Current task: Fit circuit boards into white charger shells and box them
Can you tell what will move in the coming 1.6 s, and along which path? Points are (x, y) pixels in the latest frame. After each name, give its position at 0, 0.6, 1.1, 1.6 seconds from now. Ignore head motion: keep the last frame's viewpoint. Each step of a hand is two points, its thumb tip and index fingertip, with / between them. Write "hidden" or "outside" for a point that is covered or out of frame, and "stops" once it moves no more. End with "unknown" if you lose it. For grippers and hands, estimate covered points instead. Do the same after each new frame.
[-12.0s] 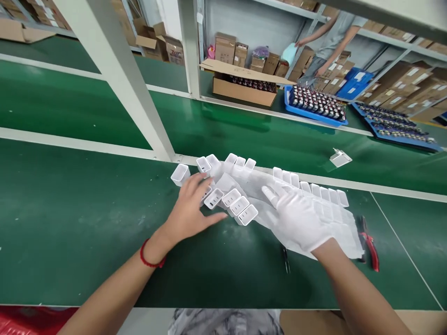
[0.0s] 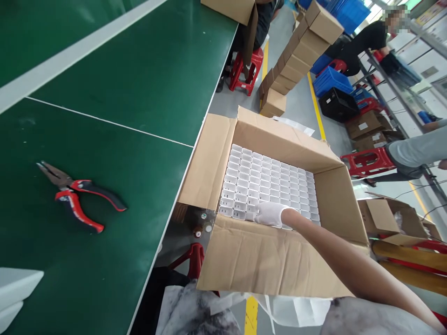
small bunch of white charger shells: (254, 210) (205, 303) hidden hidden

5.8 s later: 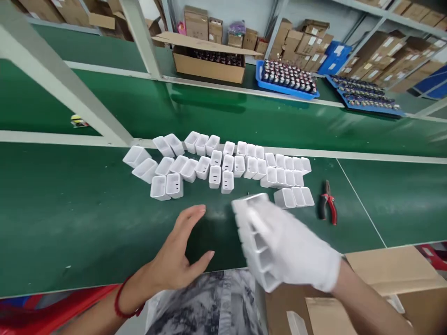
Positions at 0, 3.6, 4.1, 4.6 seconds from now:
row of white charger shells: (255, 242) hidden hidden (204, 192)
row of white charger shells: hidden (366, 288) (392, 307) (329, 279)
right hand: (254, 253)/(239, 211) (330, 287)/(338, 270) (374, 305)/(381, 281) unknown

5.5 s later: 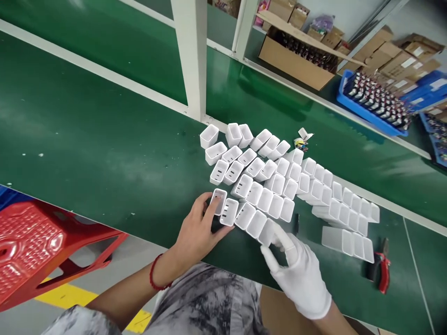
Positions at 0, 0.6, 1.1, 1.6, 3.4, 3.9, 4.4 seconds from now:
white charger shell: (218, 201) (222, 198) (219, 199) (219, 197) (268, 188) (275, 181) (276, 184)
circuit board with white plug cap: (302, 141) (302, 141) (325, 148) (365, 149) (275, 183) (273, 193) (265, 186)
left hand: (229, 221)/(222, 198) (230, 220)/(227, 198) (222, 217)/(224, 193) (220, 208)/(218, 182) (264, 197)/(280, 166) (270, 203)/(288, 169) (267, 193)/(282, 165)
right hand: (267, 244)/(273, 221) (345, 183)/(345, 172) (316, 155)/(326, 149) (384, 142)/(363, 140) (269, 205)/(289, 157) (268, 202)/(259, 170) (272, 196)/(271, 159)

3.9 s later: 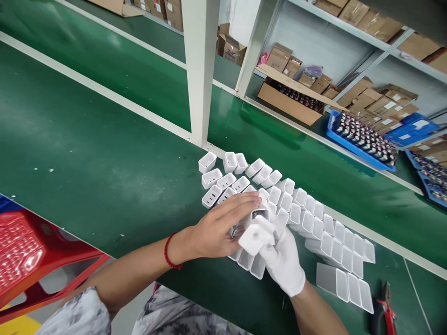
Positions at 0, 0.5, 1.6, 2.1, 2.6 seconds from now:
white charger shell: (260, 214) (262, 216) (256, 217) (264, 218) (296, 204)
circuit board with white plug cap: (258, 226) (253, 218) (250, 210) (257, 214) (299, 182)
left hand: (256, 235)/(268, 206) (253, 225)/(266, 200) (246, 208)/(253, 209) (250, 211)/(259, 204) (250, 230)/(260, 233)
right hand: (252, 235)/(248, 200) (258, 228)/(259, 191) (275, 203)/(249, 190) (255, 218)/(260, 194) (300, 197)/(290, 191)

